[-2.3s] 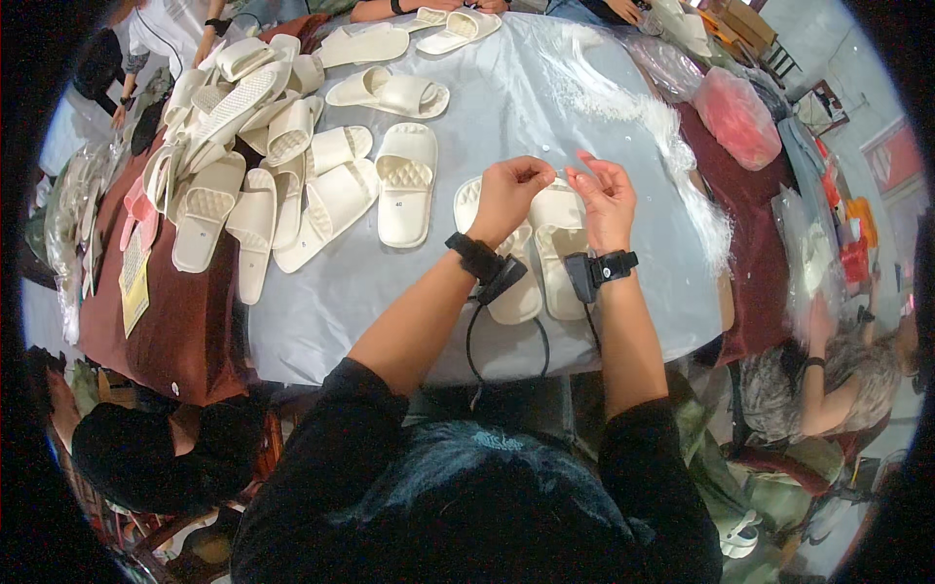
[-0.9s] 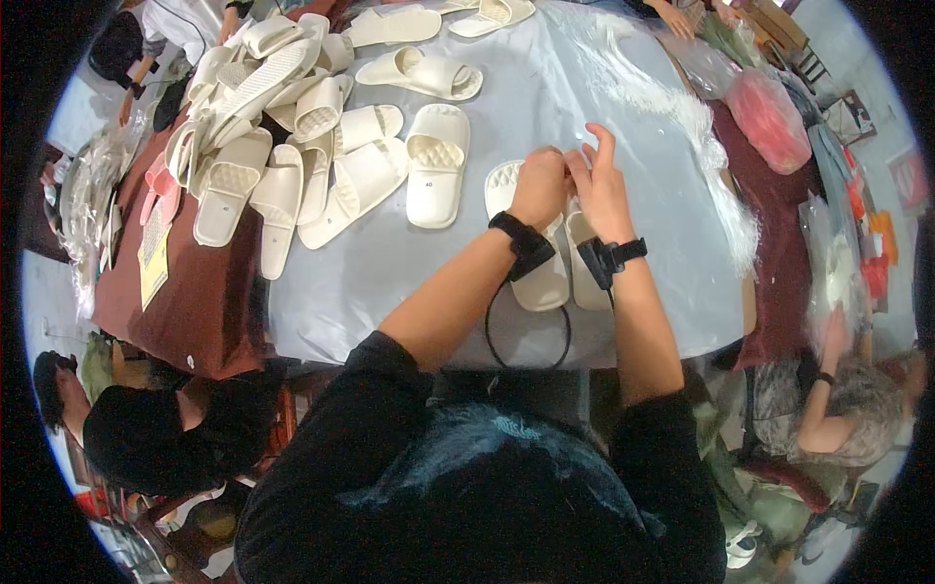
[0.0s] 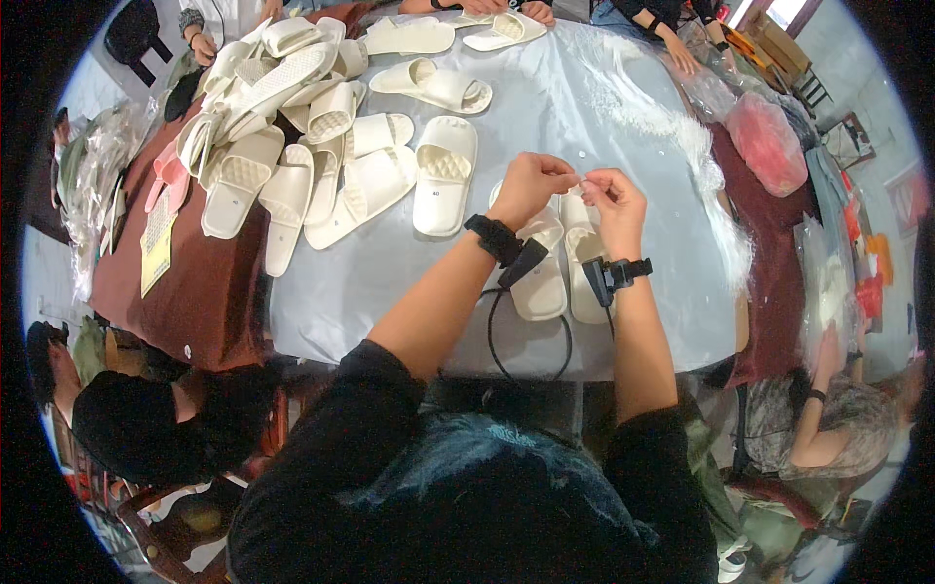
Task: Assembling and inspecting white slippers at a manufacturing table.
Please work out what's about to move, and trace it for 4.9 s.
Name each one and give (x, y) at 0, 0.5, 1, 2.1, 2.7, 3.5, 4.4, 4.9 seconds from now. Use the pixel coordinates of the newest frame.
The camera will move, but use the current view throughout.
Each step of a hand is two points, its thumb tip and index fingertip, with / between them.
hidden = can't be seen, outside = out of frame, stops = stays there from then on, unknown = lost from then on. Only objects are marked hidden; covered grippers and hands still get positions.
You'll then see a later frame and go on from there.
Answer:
right hand: (589, 184)/(589, 180) (607, 180)/(606, 177) (601, 180)/(599, 181) (594, 187)/(594, 185) (598, 185)/(595, 185) (598, 187)/(596, 185) (596, 185)/(595, 179) (587, 188)/(591, 190)

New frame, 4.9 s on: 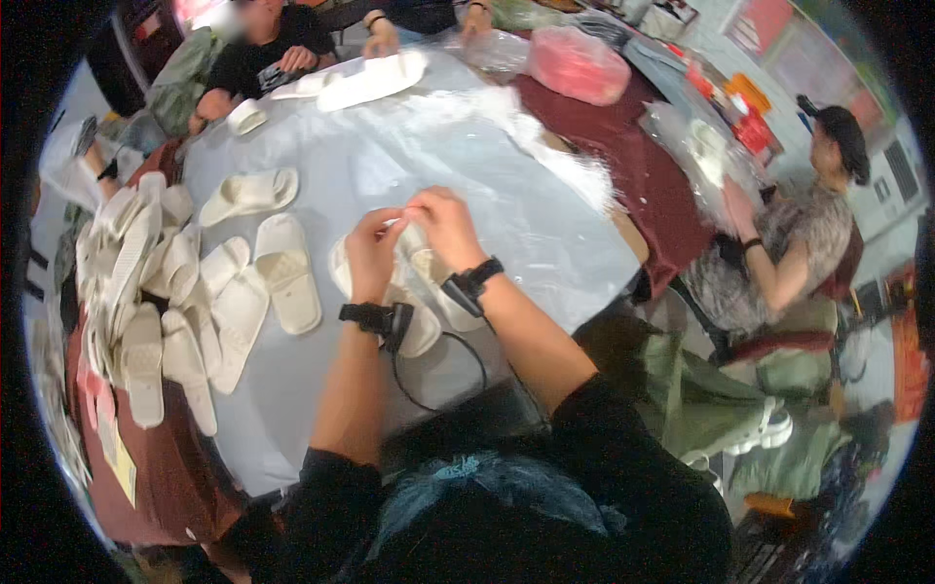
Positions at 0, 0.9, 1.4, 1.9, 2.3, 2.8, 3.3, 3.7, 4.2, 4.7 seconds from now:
white slipper: (386, 296) (386, 296) (386, 296) (391, 260) (668, 143) (671, 192) stops
white slipper: (440, 274) (440, 274) (440, 274) (437, 217) (702, 155) (644, 159) stops
white slipper: (288, 272) (288, 272) (288, 272) (288, 272) (288, 272) (285, 275) (321, 247) (324, 236) (351, 219) (340, 212)
white slipper: (238, 328) (238, 328) (238, 328) (238, 328) (238, 328) (236, 335) (292, 303) stops
left hand: (402, 220)/(398, 214) (412, 220)/(408, 217) (383, 223)/(383, 217) (309, 310)/(308, 287) (267, 369)/(259, 354) (278, 312)/(269, 287) (369, 316)/(366, 292) (290, 356)/(282, 340) (243, 239)/(236, 220) (239, 185)/(223, 182)
right hand: (409, 211)/(414, 210) (418, 215)/(422, 220) (463, 211)/(465, 220) (415, 268)/(420, 244) (668, 136)/(673, 130) (592, 151)/(588, 132) (410, 245)/(391, 226) (369, 263)/(349, 216) (392, 239)/(388, 202) (396, 259)/(389, 233)

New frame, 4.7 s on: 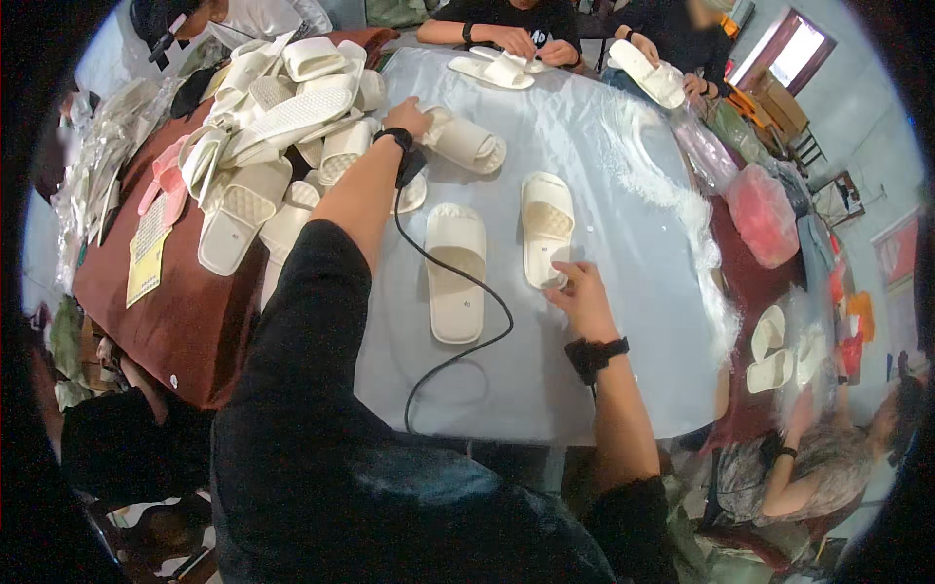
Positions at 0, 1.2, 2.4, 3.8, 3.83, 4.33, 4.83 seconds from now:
white slipper: (546, 229) (531, 210) stops
white slipper: (435, 128) (523, 212) (606, 320) (590, 331) stops
white slipper: (470, 146) (595, 242) (735, 412) (518, 348) (518, 348) (519, 323) (520, 318)
left hand: (435, 118)/(418, 103) (514, 227)/(505, 186) (612, 311)/(612, 266) (430, 381)/(452, 363) (453, 380)/(472, 370) (495, 345)/(499, 367) (503, 328)/(501, 356)
right hand: (549, 293)/(556, 266) (614, 338)/(602, 348) (795, 437)/(802, 421) (633, 373)/(635, 367) (617, 378)/(618, 370) (522, 418)/(519, 410) (532, 388)/(531, 386)

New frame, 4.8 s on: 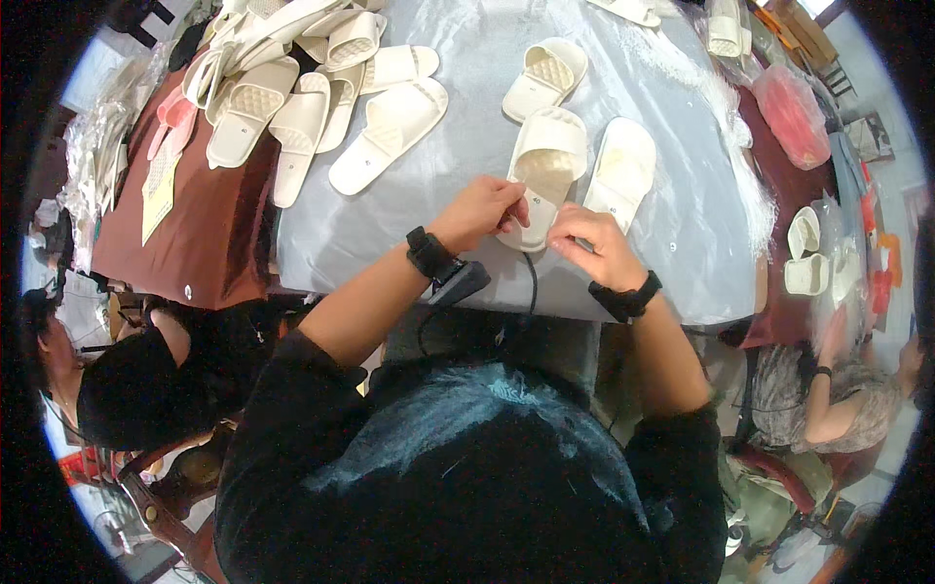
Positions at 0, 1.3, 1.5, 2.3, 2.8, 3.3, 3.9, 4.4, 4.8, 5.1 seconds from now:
white slipper: (619, 175) (619, 175) (618, 179) (618, 182) (614, 180) (616, 181) (620, 183) (618, 185) (618, 202) (618, 202)
left hand: (523, 185)/(524, 215) (528, 172)/(525, 178) (531, 169)/(528, 177) (544, 156)/(517, 162) (537, 120)/(517, 120) (534, 115)/(520, 117) (611, 94)/(605, 95) (647, 125)/(639, 124) stops
right hand: (558, 243)/(558, 241) (604, 258)/(602, 246) (595, 249)/(595, 238) (629, 204)/(628, 197) (629, 202)/(629, 194) (627, 202)/(627, 190) (625, 202)/(626, 186) (621, 201)/(623, 191) (683, 133)/(675, 132) (645, 113)/(631, 113)

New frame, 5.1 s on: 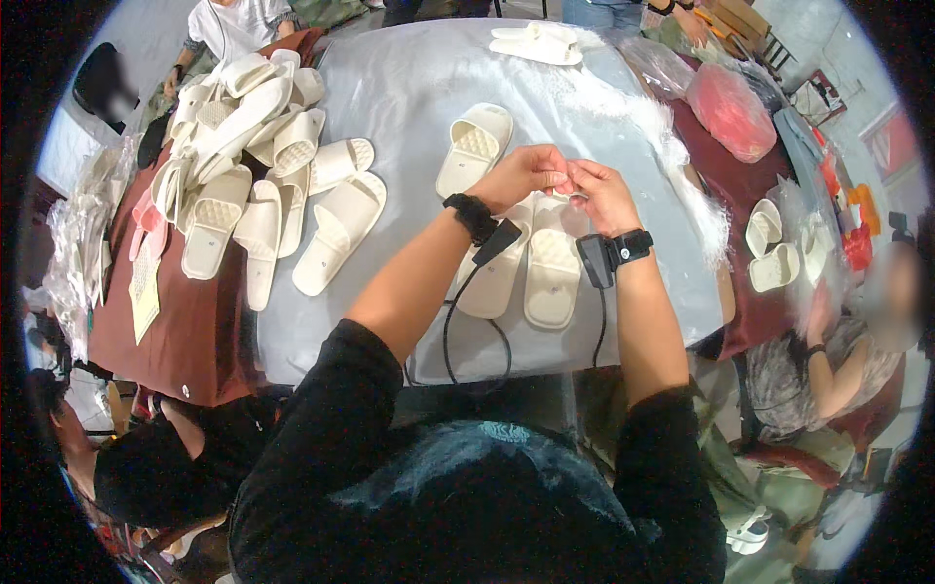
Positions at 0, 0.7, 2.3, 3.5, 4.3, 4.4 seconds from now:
thin white plastic tie: (570, 178) (564, 172) (565, 192) (580, 200) stops
left hand: (566, 179)/(565, 181) (558, 179)/(559, 174) (560, 191)/(558, 190) (572, 203)/(571, 202) (566, 197)/(564, 196) (568, 199)/(565, 198)
right hand: (571, 167)/(559, 169) (579, 177)/(578, 177) (571, 188)/(567, 191) (583, 198)/(581, 201) stops

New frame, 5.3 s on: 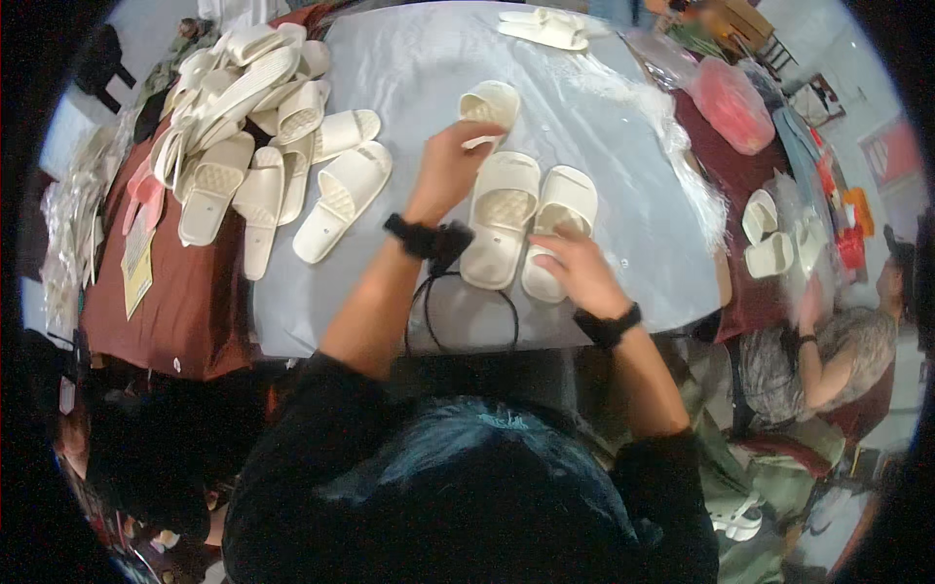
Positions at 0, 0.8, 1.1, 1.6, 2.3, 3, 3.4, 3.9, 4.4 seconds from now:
white slipper: (558, 231) (787, 228) (762, 216) (783, 244) stops
white slipper: (498, 219) (758, 209) (742, 202) (758, 237) stops
white slipper: (215, 187) (215, 187) (203, 190) (231, 220) (466, 200) (359, 190) (360, 189) (289, 185) (305, 234)
white slipper: (260, 209) (260, 209) (255, 203) (334, 227) (498, 269) (425, 255) (413, 276) (510, 220) (567, 238)
white slipper: hidden hidden hidden (252, 272) (358, 277) stops
left hand: (484, 147)/(493, 130) (253, 206)/(249, 192) (237, 209)/(234, 178) (307, 230)/(305, 194) (467, 240)/(457, 177) (337, 237)/(333, 215) (323, 242)/(313, 216) (271, 260)/(248, 241) (392, 320)/(385, 268)
right hand: (537, 256)/(534, 236) (776, 207)/(780, 198) (745, 207)/(754, 204) (603, 238)/(592, 206) (568, 234)/(568, 195) (521, 232)/(520, 204) (446, 253)/(442, 198) (547, 210)/(552, 173) (599, 232)/(600, 199)

